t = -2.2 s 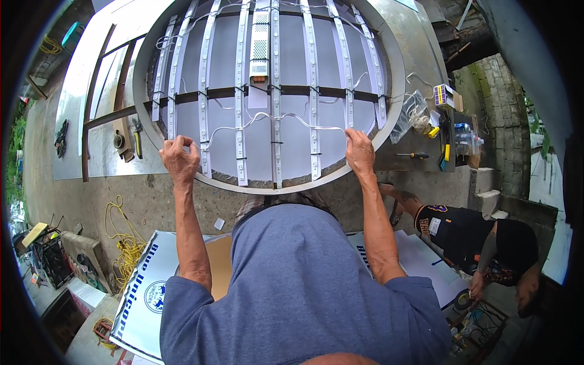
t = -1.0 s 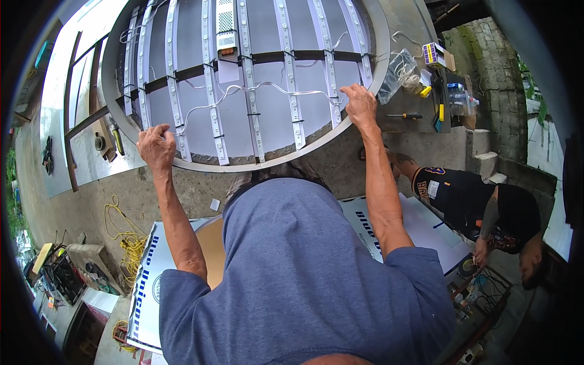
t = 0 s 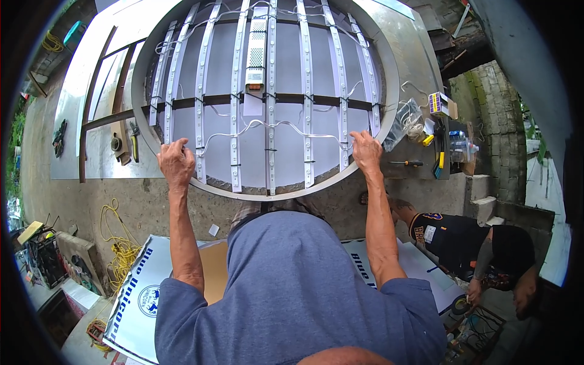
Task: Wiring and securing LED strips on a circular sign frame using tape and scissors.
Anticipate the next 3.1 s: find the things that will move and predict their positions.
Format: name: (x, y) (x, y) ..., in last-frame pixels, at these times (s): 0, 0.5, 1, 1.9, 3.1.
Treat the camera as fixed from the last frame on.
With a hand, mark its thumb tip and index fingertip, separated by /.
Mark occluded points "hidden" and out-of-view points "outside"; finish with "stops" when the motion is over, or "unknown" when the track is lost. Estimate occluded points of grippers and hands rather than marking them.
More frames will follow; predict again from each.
right hand: (358, 141)/(352, 135) (362, 138)/(356, 132) (360, 139)/(356, 133) (359, 139)/(355, 134) (369, 133)/(362, 126)

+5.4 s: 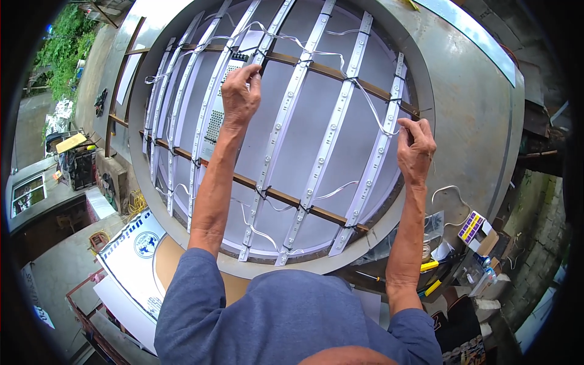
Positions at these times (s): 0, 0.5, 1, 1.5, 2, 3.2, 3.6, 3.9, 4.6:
left hand: (257, 75)/(259, 66) (259, 21)/(263, 13) (285, 35)/(289, 32) (284, 33)/(285, 33) (309, 22)/(315, 17) (341, 176)/(348, 163) (360, 180)/(351, 179) (364, 177)/(352, 172) (356, 164)/(360, 171)
right hand: (405, 129)/(402, 122) (403, 130)/(401, 122) (403, 132)/(401, 123) (402, 134)/(401, 123) (405, 134)/(401, 120) (406, 126)/(400, 115) stops

